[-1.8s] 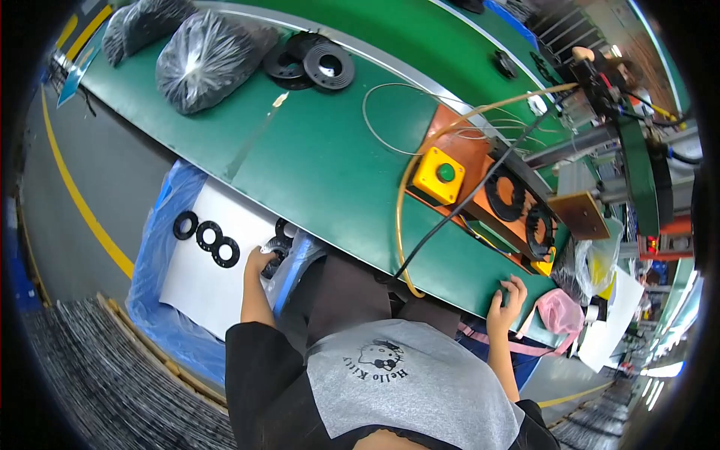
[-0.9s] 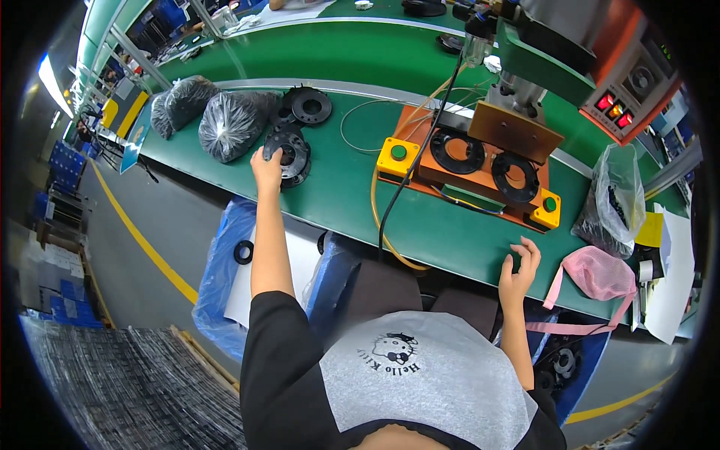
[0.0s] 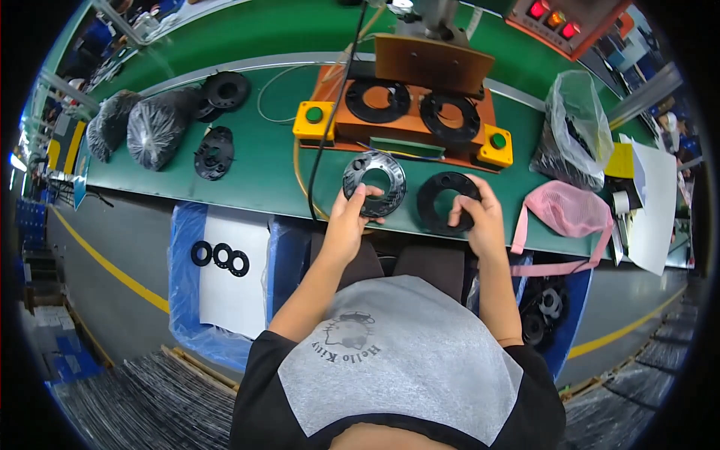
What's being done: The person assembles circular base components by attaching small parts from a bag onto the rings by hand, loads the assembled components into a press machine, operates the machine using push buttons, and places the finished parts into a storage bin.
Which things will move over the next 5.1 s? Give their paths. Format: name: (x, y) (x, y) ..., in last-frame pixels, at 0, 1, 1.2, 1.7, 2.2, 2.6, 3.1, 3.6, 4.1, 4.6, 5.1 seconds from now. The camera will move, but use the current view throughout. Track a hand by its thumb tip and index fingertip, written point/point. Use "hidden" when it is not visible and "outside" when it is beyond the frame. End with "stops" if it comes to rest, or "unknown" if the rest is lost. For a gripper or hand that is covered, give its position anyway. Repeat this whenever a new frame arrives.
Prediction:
black plastic ring base: (375, 183) (397, 193) (394, 193) (394, 187) stops
black plastic ring base: (449, 204) (470, 202) (482, 205) (448, 194) stops
left hand: (358, 187)/(367, 186) (388, 226)/(399, 216) (392, 225)/(398, 212) (394, 221)/(399, 211) (384, 216)/(387, 209) (381, 213)/(385, 203) (373, 211)/(374, 205) (368, 209)/(369, 205) (368, 210)/(371, 204) (372, 206)/(374, 201) (383, 211)/(384, 204)
right hand: (462, 198)/(461, 179) (490, 227)/(484, 207) (466, 225)/(468, 205) (432, 216)/(431, 195) (424, 214)/(430, 192) (582, 136)/(583, 125) (581, 132)/(580, 132) (579, 148)/(584, 146) (588, 131)/(591, 136) (587, 135)/(586, 141) (590, 144)/(592, 144)

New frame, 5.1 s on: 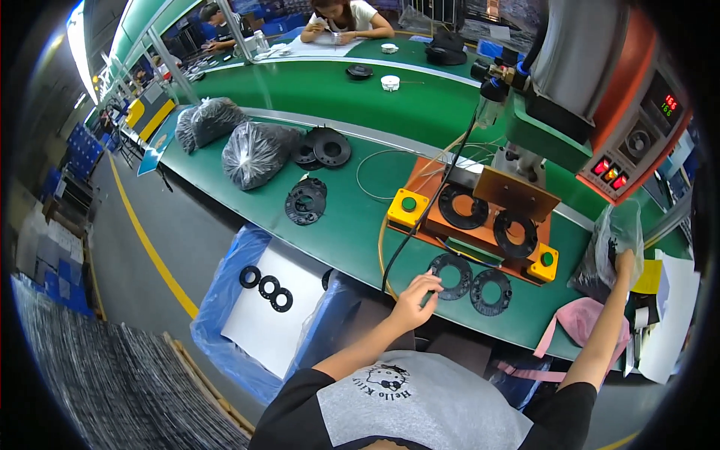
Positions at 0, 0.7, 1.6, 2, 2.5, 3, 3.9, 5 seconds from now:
left hand: (435, 294)/(438, 287) (433, 293)/(436, 287) (432, 295)/(435, 288) (429, 294)/(432, 288) (424, 294)/(427, 290) (424, 294)/(427, 291) (425, 294)/(428, 290) (471, 287)/(471, 275)
right hand: (622, 253)/(625, 253) (628, 233)/(630, 234) (626, 242)/(625, 245) (624, 231)/(625, 232) (625, 238)/(626, 237) (623, 237)/(625, 233) (618, 237)/(616, 246) (488, 294)/(496, 290)

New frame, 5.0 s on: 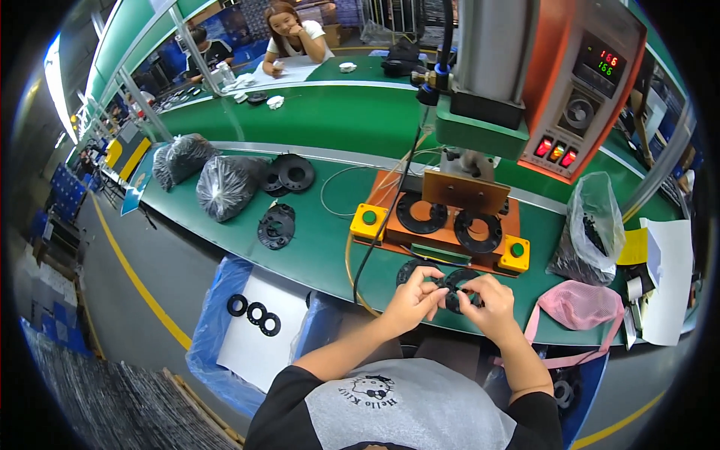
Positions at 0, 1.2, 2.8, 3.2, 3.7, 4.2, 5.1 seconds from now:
small black plastic parts: (447, 286) hidden hidden hidden (436, 322) (431, 323) (457, 306)
left hand: (442, 289)/(441, 277) (395, 309)/(388, 307) (425, 324)/(430, 319) (426, 328)/(432, 319) (429, 328)/(425, 321) (422, 324)/(422, 319) (411, 318)/(409, 314)
right hand: (459, 294)/(466, 289) (599, 229)/(597, 227) (422, 332)/(424, 333) (425, 332)/(423, 332) (436, 321)/(435, 324) (440, 331)/(434, 324) (461, 311)/(461, 308)

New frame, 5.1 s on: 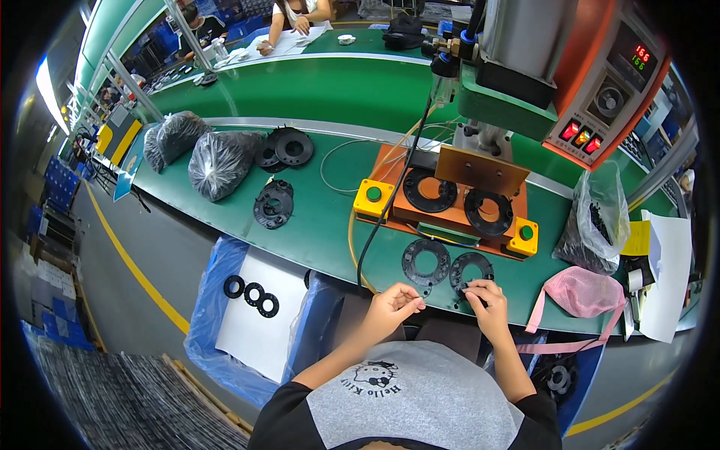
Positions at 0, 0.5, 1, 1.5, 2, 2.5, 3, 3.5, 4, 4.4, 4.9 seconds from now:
black plastic ring base: (430, 189) (430, 189) (430, 189) (430, 189) (430, 189) (430, 189) (430, 189) (431, 209) (457, 279) hidden hidden
black plastic ring base: (488, 210) (488, 210) (488, 210) (488, 210) (488, 210) (488, 210) (488, 210) (495, 222) (497, 268) (589, 361) hidden
small black plastic parts: (464, 289) (487, 266) (460, 262) hidden hidden hidden hidden hidden hidden hidden hidden
left hand: (418, 300)/(416, 296) (421, 292)/(417, 286) (443, 279)/(441, 275) (441, 274)/(439, 269) (444, 270)/(438, 257) (446, 267)/(439, 251) (437, 231)/(431, 198) (413, 226)/(411, 214) (447, 268)/(451, 266) (400, 275)/(399, 264) (400, 271)/(398, 265)
right hand: (468, 295)/(468, 291) (492, 273)/(490, 267) (464, 265)/(466, 259) (463, 266)/(464, 261) (466, 266)/(464, 258) (470, 271)/(468, 261) (494, 235)/(501, 210) (511, 239)/(513, 227) (522, 256)/(511, 254) (603, 351)/(597, 351) (502, 315)/(510, 306)

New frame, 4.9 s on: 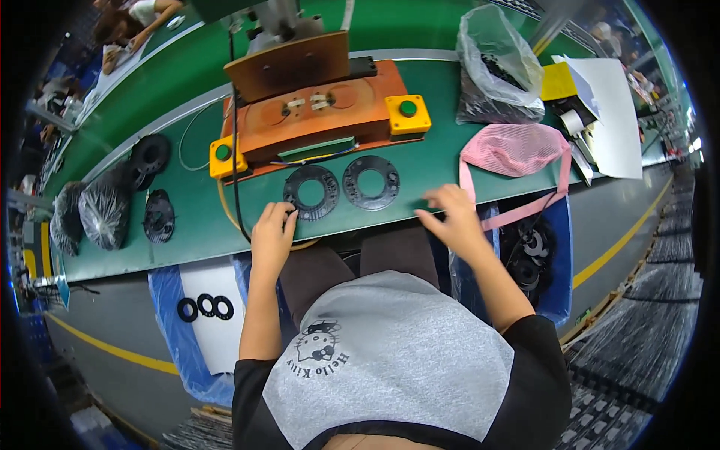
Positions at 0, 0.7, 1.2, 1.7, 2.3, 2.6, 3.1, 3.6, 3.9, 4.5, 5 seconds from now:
black plastic ring base: (312, 192) (271, 135) (275, 116) stops
black plastic ring base: (371, 182) (383, 180) (344, 98) stops
black plastic ring base: (159, 222) (159, 222) (159, 222) (159, 222) (159, 222) (159, 222) (159, 222) (169, 214) (170, 213) (176, 203) (153, 241)
black plastic ring base: (159, 205) (159, 205) (159, 205) (159, 205) (159, 205) (159, 205) (159, 205) (166, 199) (167, 196) (181, 186) (164, 205)
left hand: (293, 216)/(289, 211) (257, 157)/(251, 155) (258, 130)/(252, 129) (229, 149)/(222, 140) (257, 168)/(233, 155) (258, 168)/(232, 151) (258, 173)/(225, 150) (176, 201)/(149, 205) (181, 197)/(151, 201) (182, 195)/(152, 190) (151, 219)/(143, 217)
right hand: (427, 210)/(432, 197) (412, 192)/(416, 189) (373, 103)/(379, 100) (391, 98)/(395, 86) (405, 142)/(414, 113) (402, 137)/(411, 108) (404, 133)/(422, 94) (406, 136)/(428, 95) (404, 136)/(425, 95) (403, 135)/(423, 97) (376, 148)/(387, 111)

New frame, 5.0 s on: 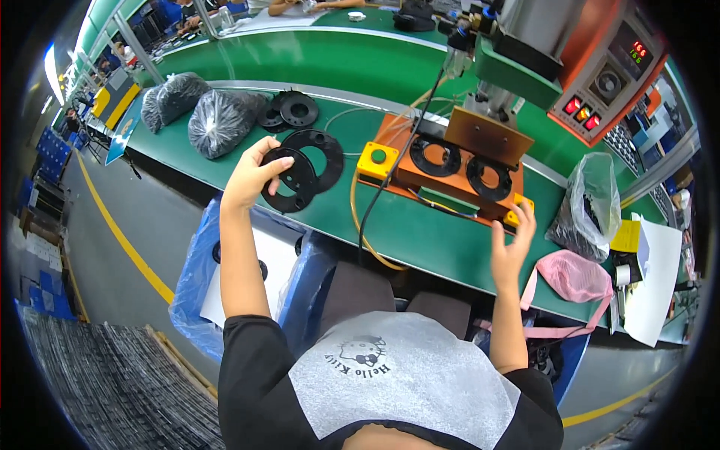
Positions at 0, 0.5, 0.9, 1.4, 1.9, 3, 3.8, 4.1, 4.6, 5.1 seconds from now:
black plastic ring base: (288, 180) (404, 226) (413, 231) (422, 244) (426, 229) stops
black plastic ring base: (312, 161) (459, 234) (470, 244) (467, 245) (475, 247) (469, 246) stops
left hand: (292, 163)/(284, 155) (396, 213)/(399, 196) (404, 223)/(402, 208) (412, 237)/(403, 210) (412, 224)/(391, 234) (411, 237)/(397, 249) (413, 235)/(398, 247) (412, 236)/(397, 247) stops
right hand: (491, 225)/(512, 203) (474, 235)/(470, 231) (473, 254)/(489, 240) (470, 255)/(484, 251) (480, 257)/(493, 251) (579, 213)/(582, 206) (607, 203)/(605, 197) (604, 201)/(604, 198) (595, 215)/(596, 214) (598, 209)/(601, 208)

